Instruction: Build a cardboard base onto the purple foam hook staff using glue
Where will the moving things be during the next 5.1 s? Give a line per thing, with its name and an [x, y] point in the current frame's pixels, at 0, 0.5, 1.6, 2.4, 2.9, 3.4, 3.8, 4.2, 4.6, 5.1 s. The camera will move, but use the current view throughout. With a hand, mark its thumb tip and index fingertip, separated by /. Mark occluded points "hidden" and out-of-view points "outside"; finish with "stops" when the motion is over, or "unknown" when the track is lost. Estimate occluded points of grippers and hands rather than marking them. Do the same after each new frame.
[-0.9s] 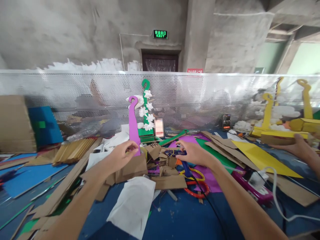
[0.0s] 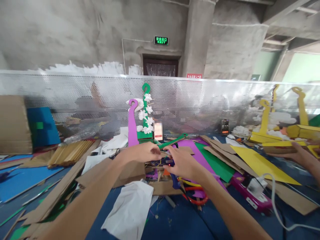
blue hot glue gun: [169, 167] [168, 171] [158, 171] [163, 169] [163, 169] [163, 162] [164, 158] [166, 155] [168, 154] [167, 156]
long translucent glue stick: hidden hidden hidden [196, 157] [200, 160] [195, 152] [197, 151] [203, 152] [207, 157] [208, 162]
left hand: [161, 158]/[161, 159] [163, 167]/[163, 168] [156, 166]/[156, 164] [159, 165]/[159, 164] [158, 163]/[158, 163] [158, 159]/[159, 156] [151, 150]/[148, 146] [131, 165]/[132, 158] [130, 162]/[135, 156] [133, 164]/[137, 153]
right hand: [166, 165]/[164, 152] [161, 170]/[162, 155] unknown

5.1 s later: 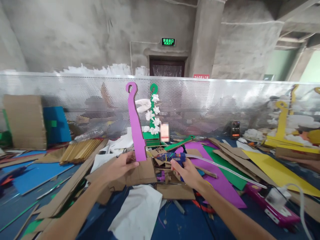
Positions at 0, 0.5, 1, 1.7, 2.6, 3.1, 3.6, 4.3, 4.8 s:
long translucent glue stick: [221, 166] [222, 166] [223, 165] [219, 163] [220, 162] [218, 157] [221, 163] [220, 162] [213, 157]
right hand: [171, 160]/[173, 170] [171, 161]/[176, 172] [172, 160]/[178, 171] [172, 160]/[174, 171] [172, 160]/[177, 171] [172, 161]/[177, 172] [172, 160]/[176, 172] [171, 161]/[177, 173] [189, 150]/[174, 146]

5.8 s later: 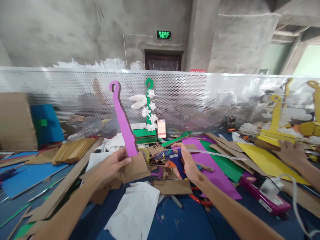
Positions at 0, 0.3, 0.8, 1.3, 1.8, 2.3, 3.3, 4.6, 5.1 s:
blue hot glue gun: [174, 157] [171, 158] [171, 157] [171, 157] [170, 158] [169, 160] stops
long translucent glue stick: [214, 153] [217, 158] [217, 161] [217, 161] [217, 161] [216, 160] [215, 156] stops
right hand: [181, 146]/[173, 148] [173, 152]/[174, 155] [172, 152]/[174, 155] [172, 152]/[173, 156] [171, 153]/[173, 157] [170, 154]/[172, 158] [170, 156]/[169, 157] stops

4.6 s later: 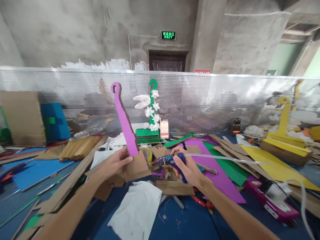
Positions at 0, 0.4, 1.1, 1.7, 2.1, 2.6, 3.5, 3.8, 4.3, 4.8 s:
right hand: [174, 156]/[172, 156] [173, 157]/[171, 157] [185, 148]/[173, 145] [185, 147]/[174, 144] [188, 147]/[174, 144] [185, 147]/[171, 146] [186, 148]/[174, 149] [185, 148]/[173, 151] [182, 149]/[172, 154] [181, 150]/[172, 156]

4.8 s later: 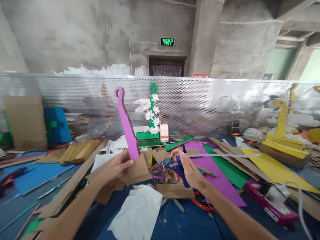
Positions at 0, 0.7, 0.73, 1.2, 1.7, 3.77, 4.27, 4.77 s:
purple hook staff with cardboard base: [131, 140] [131, 140] [131, 140] [130, 139] [131, 137] [138, 139] [138, 136] [140, 136]
blue hot glue gun: [173, 165] [174, 164] [174, 164] [177, 161] [176, 158] [183, 156] stops
long translucent glue stick: [220, 155] [223, 155] [223, 155] [230, 156] [217, 153] [208, 158] stops
small hexagonal cardboard piece: hidden hidden hidden hidden hidden [179, 173] [178, 169] [177, 165]
left hand: [134, 161]/[140, 151] [134, 161]/[140, 151] [134, 161]/[140, 151] [134, 160]/[139, 149] [134, 158]/[138, 149] [139, 163]/[141, 153] [140, 162]/[142, 151] [142, 163]/[144, 153]
right hand: [181, 152]/[172, 158] [181, 151]/[172, 158] [181, 151]/[172, 158] [182, 148]/[174, 154] [174, 168]/[173, 167] [179, 180]/[185, 174] [181, 168]/[181, 166] [174, 167]/[173, 165]

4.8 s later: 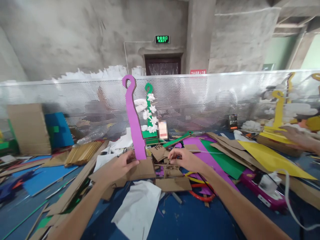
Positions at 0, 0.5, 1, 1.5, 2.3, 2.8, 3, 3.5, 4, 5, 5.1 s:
purple hook staff with cardboard base: [138, 135] [138, 136] [140, 133] [133, 125] [120, 121] [118, 123] [120, 123] [115, 127] [121, 146] [115, 152] [115, 152]
small hexagonal cardboard piece: [173, 161] [168, 159] [164, 159] [162, 157] [161, 156] [161, 157] [161, 157] [156, 150] [150, 152] [154, 157] [154, 157]
left hand: [140, 161]/[142, 151] [141, 160]/[143, 153] [141, 160]/[142, 154] [144, 158]/[145, 153] [145, 159]/[146, 155] [145, 160]/[146, 156] [145, 161]/[146, 157] [140, 154]/[140, 146] [149, 159]/[152, 151] [154, 169]/[154, 160] [154, 168]/[154, 160]
right hand: [170, 163]/[169, 161] [168, 154]/[164, 155] [161, 167]/[161, 148] [160, 168]/[160, 147] [158, 172]/[157, 147] [158, 174]/[157, 147] [157, 174]/[156, 148] [162, 165]/[164, 138] [157, 161]/[156, 162] [167, 160]/[159, 161] [167, 160]/[159, 160]

